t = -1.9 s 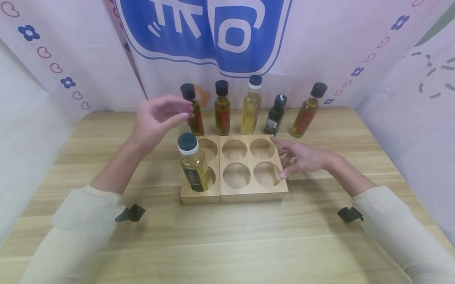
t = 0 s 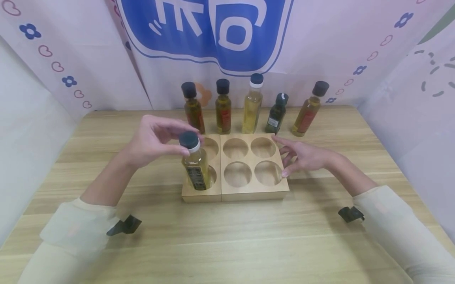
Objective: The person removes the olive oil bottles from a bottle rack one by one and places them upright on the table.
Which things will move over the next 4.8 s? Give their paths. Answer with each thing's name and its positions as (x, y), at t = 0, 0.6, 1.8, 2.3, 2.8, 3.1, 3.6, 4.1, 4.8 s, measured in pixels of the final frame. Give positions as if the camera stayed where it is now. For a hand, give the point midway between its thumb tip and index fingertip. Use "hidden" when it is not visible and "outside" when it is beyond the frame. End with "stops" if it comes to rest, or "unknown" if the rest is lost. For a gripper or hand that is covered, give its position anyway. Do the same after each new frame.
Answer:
clear olive oil bottle with black label: (195, 163) (197, 162) (195, 153) (193, 146) (188, 138) (182, 135) (175, 130) (167, 123) (163, 120)
left hand: (187, 144) (188, 142) (184, 124) (180, 113) (173, 104) (168, 99) (157, 93) (147, 84) (143, 82)

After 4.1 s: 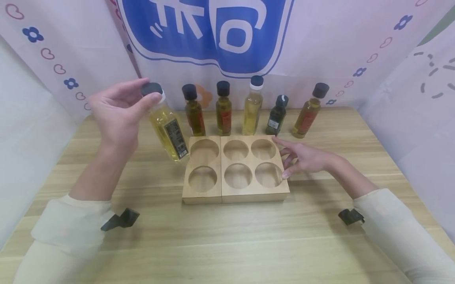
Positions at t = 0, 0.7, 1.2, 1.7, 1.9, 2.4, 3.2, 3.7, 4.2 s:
clear olive oil bottle with black label: (167, 125) (164, 122) (163, 120) (162, 118) stops
left hand: (148, 86) (144, 84) (146, 86) (145, 86) (145, 87) (143, 86) (143, 85) (145, 85) (138, 87)

